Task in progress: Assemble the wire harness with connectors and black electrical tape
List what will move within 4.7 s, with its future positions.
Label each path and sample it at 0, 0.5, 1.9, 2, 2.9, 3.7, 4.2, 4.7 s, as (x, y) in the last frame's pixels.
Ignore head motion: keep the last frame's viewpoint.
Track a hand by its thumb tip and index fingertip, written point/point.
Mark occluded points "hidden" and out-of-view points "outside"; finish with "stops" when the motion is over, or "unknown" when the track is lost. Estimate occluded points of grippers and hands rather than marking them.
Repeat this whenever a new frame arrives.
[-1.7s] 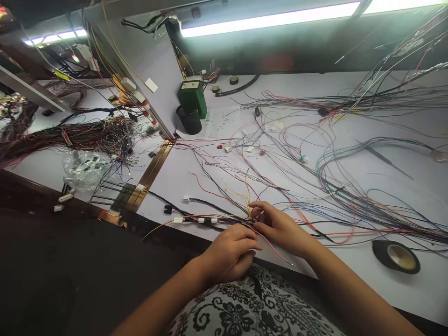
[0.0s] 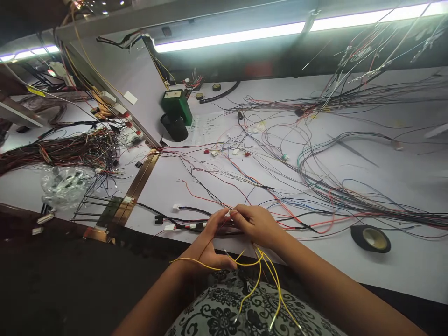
multicolored wire harness with black taped branches: (234, 227) (250, 231) (231, 225) (231, 225) (231, 223) (224, 222) (250, 210) (251, 214)
left hand: (233, 270)/(226, 210) (213, 252)/(212, 215) (167, 206)/(160, 220) (175, 205)/(169, 220) (211, 197)/(218, 187) (171, 171)/(179, 174) unknown
right hand: (231, 214)/(235, 224) (282, 185)/(280, 187) (227, 208)/(230, 210) (228, 209)/(229, 211) (213, 200)/(213, 207) (202, 199)/(197, 187) (163, 223)/(147, 208) (174, 234)/(167, 190)

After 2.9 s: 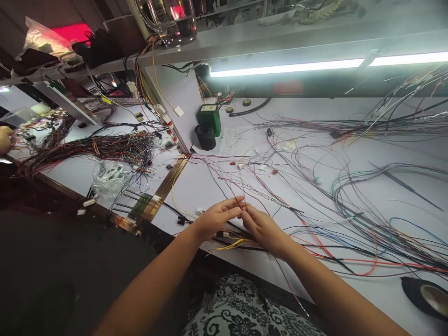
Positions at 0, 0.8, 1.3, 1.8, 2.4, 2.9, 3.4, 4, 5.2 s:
multicolored wire harness with black taped branches: (258, 241) (253, 239) (298, 236) (293, 239) (285, 244) (269, 251) (267, 253) (266, 251) (275, 246)
left hand: (241, 210)/(246, 201) (207, 179)/(212, 182) unknown
right hand: (241, 213)/(238, 219) (231, 210)/(227, 198) (209, 231)/(197, 215) (211, 242)/(209, 198) (241, 232)/(235, 225) (300, 203)/(297, 206) (296, 230)/(299, 239) (295, 225)/(291, 222) (306, 237)/(305, 221)

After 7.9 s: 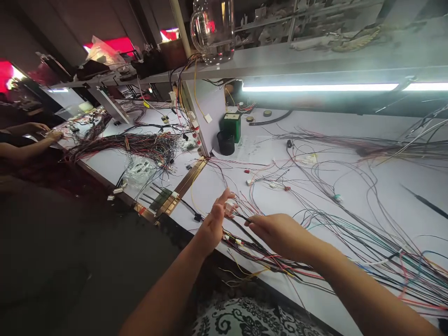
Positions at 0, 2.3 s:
multicolored wire harness with black taped branches: (274, 262) (282, 254)
blue-green wire bundle with white connector: (311, 229) (274, 218)
left hand: (219, 205)/(228, 191) (202, 200)/(206, 199)
right hand: (251, 227)/(258, 237) (320, 224)/(323, 229)

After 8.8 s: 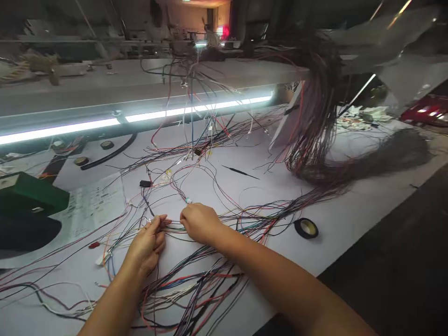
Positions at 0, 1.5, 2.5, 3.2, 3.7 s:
multicolored wire harness with black taped branches: (196, 303) (200, 302) (191, 324) (202, 335) outside
left hand: (160, 216)/(166, 215) (162, 222)/(164, 222) (156, 220)/(159, 223) (155, 220)/(157, 221) unknown
right hand: (183, 220)/(183, 222) (139, 276)/(142, 267) (219, 201)/(217, 204) (301, 315)/(269, 301) (268, 246)/(264, 243)

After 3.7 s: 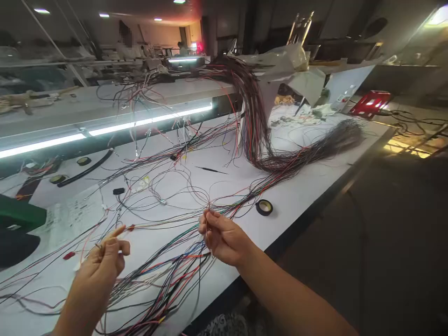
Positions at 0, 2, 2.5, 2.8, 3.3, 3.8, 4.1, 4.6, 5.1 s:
multicolored wire harness with black taped branches: (165, 294) (139, 314) (115, 331) outside outside outside outside outside outside
blue-green wire bundle with white connector: (165, 250) (165, 250) (165, 250) (165, 250) (165, 250) (165, 250) (165, 250) (165, 250) (153, 277)
right hand: (208, 214)/(209, 214) (140, 298)/(151, 321) unknown

